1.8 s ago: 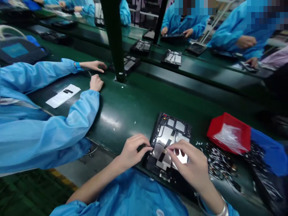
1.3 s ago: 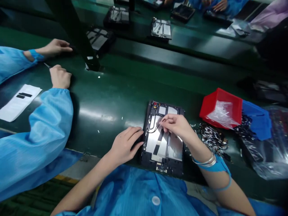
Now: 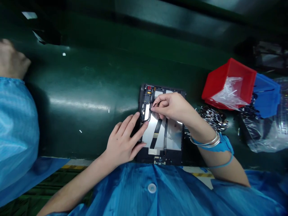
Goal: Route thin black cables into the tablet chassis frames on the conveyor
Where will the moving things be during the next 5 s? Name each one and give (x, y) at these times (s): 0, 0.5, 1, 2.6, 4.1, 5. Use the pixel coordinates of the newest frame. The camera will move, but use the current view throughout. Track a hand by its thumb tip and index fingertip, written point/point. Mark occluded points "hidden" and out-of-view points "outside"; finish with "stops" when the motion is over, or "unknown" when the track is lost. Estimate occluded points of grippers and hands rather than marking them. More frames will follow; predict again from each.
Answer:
black tablet chassis with silver panels: (162, 125) (162, 125) (162, 125) (162, 10) (182, 25) (182, 25)
thin black cable: (149, 119) (150, 114) (150, 111) hidden hidden hidden
left hand: (145, 142)/(147, 122) (147, 143)/(149, 127) (148, 141)/(149, 125) (141, 38)/(137, 9) (203, 171)/(205, 158) (199, 168)/(201, 157)
right hand: (151, 108)/(153, 110) (150, 108)/(152, 110) (159, 117)/(151, 110) (221, 144)/(217, 144) (238, 143)/(232, 141) (228, 152)/(226, 151)

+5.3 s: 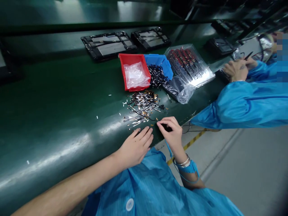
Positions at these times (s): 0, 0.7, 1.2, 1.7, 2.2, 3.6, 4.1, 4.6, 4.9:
black tablet chassis with silver panels: (109, 45) (109, 45) (109, 45) (109, 45) (109, 45) (109, 45) (94, 75) (78, 108) (67, 129)
thin black cable: hidden hidden hidden hidden (125, 114) (105, 94) (128, 89) (133, 85) (129, 86)
left hand: (151, 148)/(153, 136) (151, 147)/(153, 135) (135, 123)/(141, 119) (134, 129)/(140, 125) (124, 118)/(130, 123) (106, 102)/(99, 81) unknown
right hand: (158, 122)/(158, 123) (157, 129)/(150, 126) (146, 132)/(148, 134) (145, 132)/(146, 136) (126, 116)/(127, 119) (119, 84)/(110, 79) (129, 88)/(125, 89) (132, 87)/(132, 89) (118, 97)/(124, 93)

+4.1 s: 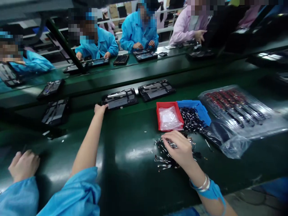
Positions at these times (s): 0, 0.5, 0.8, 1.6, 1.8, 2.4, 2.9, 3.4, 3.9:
black tablet chassis with silver panels: (131, 113) (125, 136) (119, 154) (132, 168) stops
thin black cable: (163, 138) (167, 135) (164, 137) (114, 172) (115, 174) (116, 173) (114, 173) (115, 170) (116, 169)
right hand: (164, 136)/(161, 138) (166, 135)/(166, 137) (156, 145)/(160, 140) (114, 168)/(112, 162) (114, 170)/(112, 164) (115, 168)/(112, 164) (114, 167)/(114, 167) (119, 158)/(119, 156) (119, 151)/(121, 148)

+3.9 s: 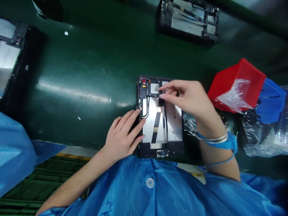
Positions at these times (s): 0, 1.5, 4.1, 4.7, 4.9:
black tablet chassis with silver panels: (189, 19) (189, 19) (157, 93) (173, 130) (173, 130)
left hand: (143, 134)/(145, 120) (146, 136)/(147, 122) (144, 137)/(131, 146) (178, 199)/(177, 182) (187, 195)/(190, 183)
right hand: (163, 94)/(163, 93) (155, 102)/(151, 96) (258, 135)/(254, 126) (225, 144)/(219, 141) (228, 145)/(223, 142)

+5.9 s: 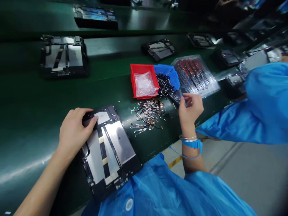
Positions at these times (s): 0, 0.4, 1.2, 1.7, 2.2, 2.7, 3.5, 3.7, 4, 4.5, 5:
thin black cable: hidden hidden (144, 124) (117, 120) (114, 116) (117, 119) (131, 124) (128, 125) (120, 121) (114, 101) (116, 113)
left hand: (95, 116)/(93, 113) (95, 116)/(94, 113) (132, 131)/(136, 123) (119, 123)/(125, 121) (112, 115)/(120, 115) (115, 119)/(118, 116) (128, 127)/(132, 131) (128, 127)/(127, 136) (123, 127)/(129, 128) (113, 121)/(120, 119) (83, 119)/(91, 111)
right hand: (182, 99)/(179, 97) (176, 111)/(176, 110) (152, 123)/(153, 125) (119, 122)/(114, 122) (147, 81)/(143, 81) (141, 119)/(139, 120) (143, 122)/(142, 126) (140, 121)/(134, 125) (123, 126)/(116, 125) (144, 90)/(139, 87) (116, 111)/(111, 114)

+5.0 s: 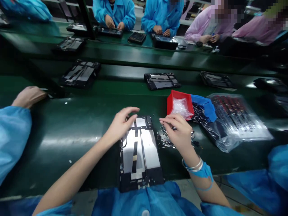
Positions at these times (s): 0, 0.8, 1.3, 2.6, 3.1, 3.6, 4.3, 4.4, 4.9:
thin black cable: (161, 121) (122, 152) (124, 151) (127, 144) (127, 144) (127, 143) (127, 143) (127, 142) (126, 147)
left hand: (138, 118)/(141, 114) (113, 170)/(119, 158) (114, 168)/(121, 157) (126, 169)/(128, 153) (128, 169)/(129, 153) (128, 170)/(129, 154) (131, 166)/(131, 150) (131, 166)/(130, 150) (126, 178)/(121, 160)
right hand: (162, 120)/(157, 121) (123, 147)/(123, 149) (124, 146)/(126, 145) (129, 140)/(129, 139) (134, 147)/(128, 143) (126, 135)/(127, 137) (131, 141)/(127, 137) (132, 142)/(128, 138) (151, 152)/(155, 143)

